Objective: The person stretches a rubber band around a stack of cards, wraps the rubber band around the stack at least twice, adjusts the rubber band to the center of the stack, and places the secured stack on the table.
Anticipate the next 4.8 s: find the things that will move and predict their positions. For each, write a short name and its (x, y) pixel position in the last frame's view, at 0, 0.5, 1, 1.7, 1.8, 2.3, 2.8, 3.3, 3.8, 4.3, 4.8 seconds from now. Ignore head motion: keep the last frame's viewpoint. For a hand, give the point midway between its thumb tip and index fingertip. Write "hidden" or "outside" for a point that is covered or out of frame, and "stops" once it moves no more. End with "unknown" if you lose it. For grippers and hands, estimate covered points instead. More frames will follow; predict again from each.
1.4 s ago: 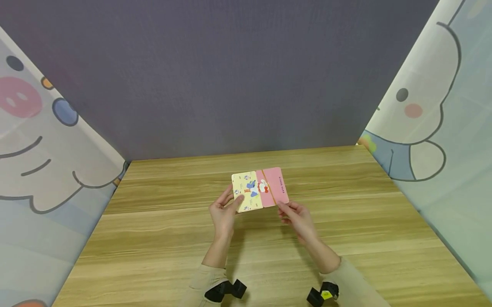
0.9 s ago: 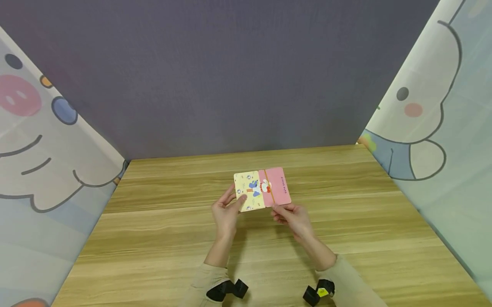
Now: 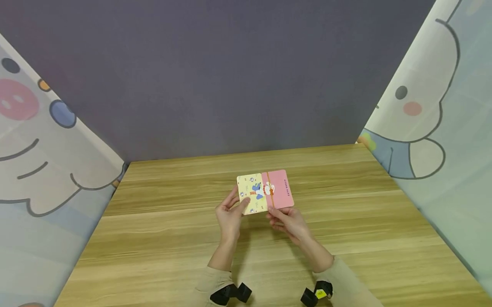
stack of yellow and pink cards: (264, 192) (265, 192) (268, 192) (263, 193) (263, 193) (266, 196) (268, 197) (269, 197) (272, 199) stops
left hand: (242, 195) (244, 194) (245, 194) (241, 195) (241, 195) (242, 197) (244, 198) (246, 198) (249, 200) stops
right hand: (268, 215) (273, 213) (266, 215) (280, 214) (282, 209) (278, 181) (274, 175) (273, 179) (271, 182) stops

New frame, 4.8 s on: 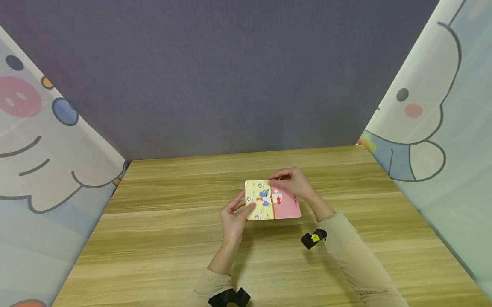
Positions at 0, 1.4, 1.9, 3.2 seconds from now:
stack of yellow and pink cards: (272, 200) (264, 194) (263, 191) (259, 188)
orange rubber band: (272, 200) (264, 194) (263, 191) (259, 189)
left hand: (249, 200) (241, 196) (241, 192) (242, 189)
right hand: (270, 183) (289, 190) (286, 191) (277, 187)

